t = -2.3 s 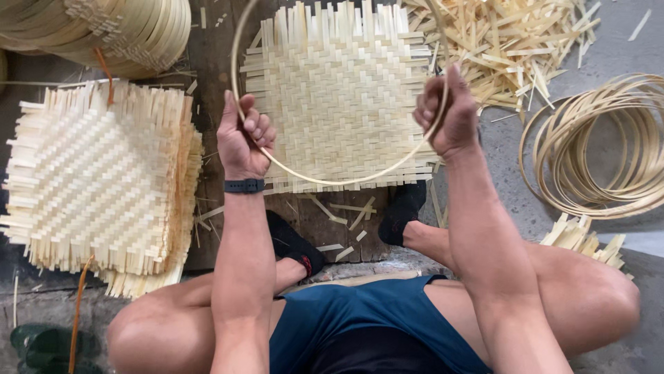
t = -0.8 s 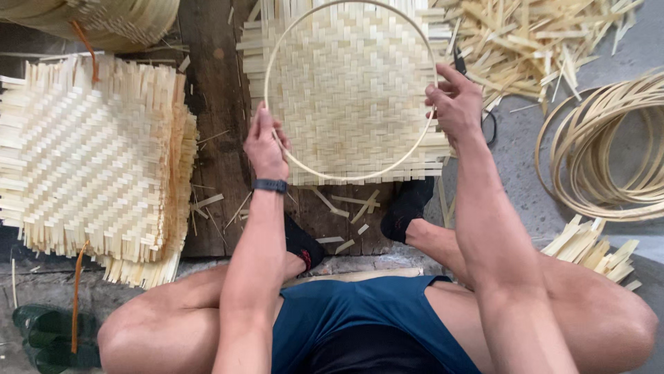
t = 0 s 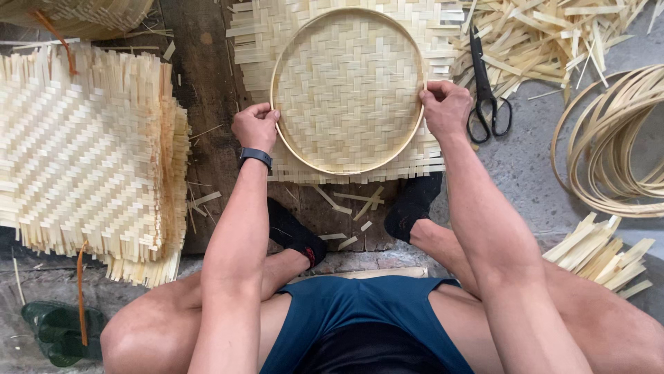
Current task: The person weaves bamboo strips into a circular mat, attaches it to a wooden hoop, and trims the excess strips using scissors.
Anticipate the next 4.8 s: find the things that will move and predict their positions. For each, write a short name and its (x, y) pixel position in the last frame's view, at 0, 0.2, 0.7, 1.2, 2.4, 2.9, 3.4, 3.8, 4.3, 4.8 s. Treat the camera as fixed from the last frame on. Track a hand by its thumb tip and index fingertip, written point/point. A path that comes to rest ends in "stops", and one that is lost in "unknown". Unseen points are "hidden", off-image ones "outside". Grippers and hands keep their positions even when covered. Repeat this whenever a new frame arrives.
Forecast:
bamboo hoop: (348, 91) (347, 95) (351, 90) (349, 90) (347, 95) (351, 96) (349, 97) (345, 107) (360, 116) (358, 111)
woven bamboo mat: (348, 78) (348, 78) (353, 77) (350, 81) (348, 64) (354, 72) (349, 74) (344, 84) (358, 76) (359, 76)
left hand: (275, 112)/(270, 107) (275, 115)/(270, 110) (315, 180)/(337, 125) (326, 177)/(338, 126) (275, 98)/(268, 89) (277, 95)/(273, 92) (278, 94)/(272, 89) (273, 105)/(270, 103) (353, 23)/outside (350, 12)/(353, 3)
right hand: (423, 91)/(425, 85) (423, 92)/(426, 88) (370, 181)/(354, 132) (377, 175)/(353, 135) (424, 92)/(430, 87) (430, 90)/(434, 85) (424, 96)/(431, 92) (425, 102)/(430, 97) (331, 192)/(316, 165) (354, 101)/(344, 86)

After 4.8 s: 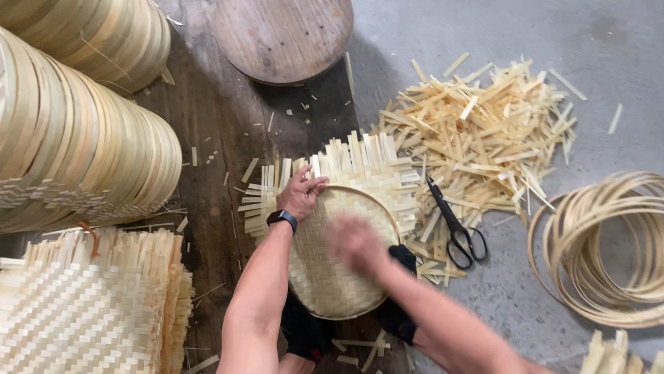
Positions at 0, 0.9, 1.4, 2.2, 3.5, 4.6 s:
woven bamboo mat: (337, 229) (334, 250) (330, 248) (333, 248) (331, 246) (342, 276)
left hand: (324, 186)/(325, 180) (323, 190)/(317, 200) (320, 190)/(314, 201) (274, 223)/(278, 236) (263, 261)/(261, 258) (271, 255)/(241, 250)
right hand: (337, 247)/(327, 238) (370, 204)/(369, 211) (360, 196)/(363, 210) (299, 193)/(312, 202) (400, 272)/(410, 255) (420, 239)/(412, 237)

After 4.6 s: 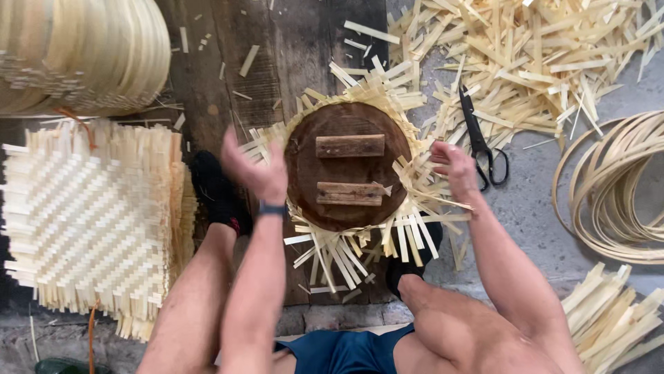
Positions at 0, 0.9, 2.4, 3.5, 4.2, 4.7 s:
black scissors: (478, 140) (469, 145) (470, 156) stops
bunch of long bamboo strips: hidden hidden (438, 187) hidden (378, 194) (388, 180)
left hand: (277, 144)/(241, 132) (344, 139)/(325, 108) (350, 194)/(365, 174) (338, 191)/(363, 175) (362, 187)/(366, 176) (351, 195)/(363, 169)
right hand: (448, 148)/(437, 145) (466, 169)/(470, 159) (445, 197)/(458, 193) (529, 212)/(520, 205) (448, 223)/(450, 214) (459, 216)/(461, 222)

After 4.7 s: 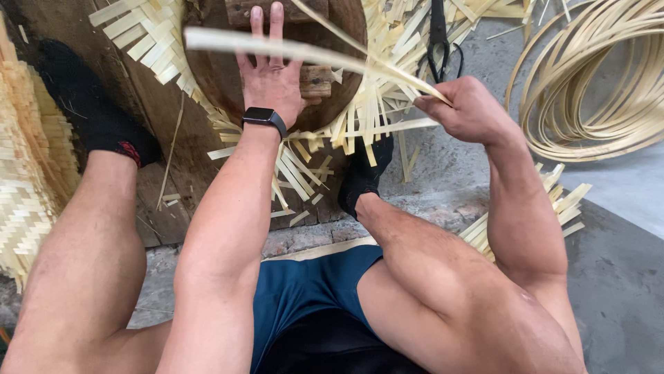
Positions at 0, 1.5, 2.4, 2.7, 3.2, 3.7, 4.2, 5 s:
woven bamboo mat: (278, 52) (276, 52) (277, 54) (278, 58) (277, 55) (335, 39) (335, 39) (306, 28)
round wooden mold with two cleats: (275, 42) (274, 42) (282, 41) (282, 41) (282, 41) (282, 41) (282, 41) (289, 42)
black scissors: (439, 33) (439, 33) (439, 33) (439, 33) (439, 33) (439, 33) (439, 33) (418, 46)
bunch of long bamboo strips: (337, 58) (562, 83) (490, 107) (505, 22) (490, 42) (479, 30) (547, 234) hidden
left hand: (290, 85)/(305, 45) (293, 79)/(302, 44) (263, 103)/(227, 82) (239, 144)/(223, 142) (245, 169)/(234, 160) (146, 115)/(154, 86) (318, 72)/(265, 58) (279, 55)/outside
right hand: (422, 104)/(422, 112) (491, 129)/(481, 130) (459, 78)/(445, 80) (461, 39)/(443, 54) (454, 55)/(443, 63) (433, 86)/(414, 93) (461, 183)/(461, 180) (413, 92)/(430, 74)

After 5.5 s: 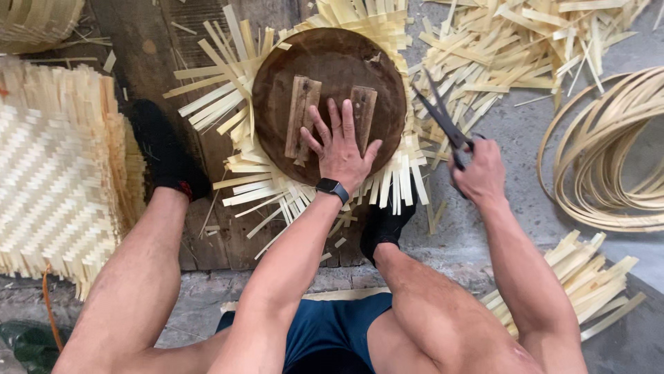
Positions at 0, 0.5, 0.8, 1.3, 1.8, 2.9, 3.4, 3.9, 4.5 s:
woven bamboo mat: (326, 112) (339, 110) (347, 110) (356, 113) (357, 116) (352, 119) (356, 120) (360, 118) (363, 121)
round wooden mold with two cleats: (329, 107) (336, 107) (339, 107) (344, 111) (346, 115) (342, 123) stops
black scissors: (452, 133) (434, 89) (420, 76) (421, 77) (420, 78) (410, 76) (416, 79) (412, 78) (412, 88)
left hand: (382, 148)/(346, 103) (373, 149)/(348, 103) (373, 152)/(350, 103) (361, 164)/(359, 112) (343, 172)/(365, 122) (323, 169)/(354, 149) (316, 170)/(345, 158) (392, 133)/(319, 100) (384, 158)/(333, 96)
right hand: (452, 155)/(470, 151) (451, 108)/(470, 111) (435, 100)/(459, 97) (436, 95)/(459, 97) (436, 104)/(460, 101) (437, 98)/(456, 91) (436, 100)/(457, 94) (428, 100)/(452, 88) (429, 102)/(448, 87)

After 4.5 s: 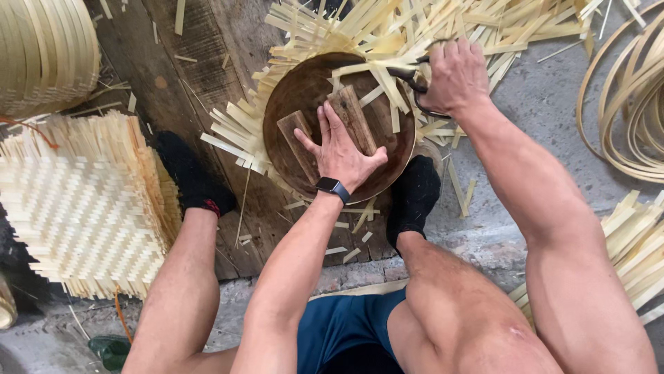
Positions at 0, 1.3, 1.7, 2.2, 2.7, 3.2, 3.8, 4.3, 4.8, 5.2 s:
black scissors: (405, 75) (434, 76) (398, 69) (384, 65) (388, 70) (396, 77) (384, 74) (406, 79) (423, 47) (459, 140)
left hand: (385, 153)/(320, 102) (349, 180)/(357, 118) (348, 176)/(359, 124) (339, 170)/(361, 138) (336, 173)/(360, 156) (328, 180)/(350, 166) (341, 166)/(280, 140) (333, 172)/(285, 132) stops
right hand: (431, 83)/(448, 64) (451, 85)/(476, 78) (428, 88)/(453, 74) (422, 82)/(440, 59) (421, 86)/(443, 62) (423, 94)/(449, 73) (422, 87)/(438, 74) (438, 98)/(450, 70) (450, 71)/(470, 73) (460, 143)/(483, 147)

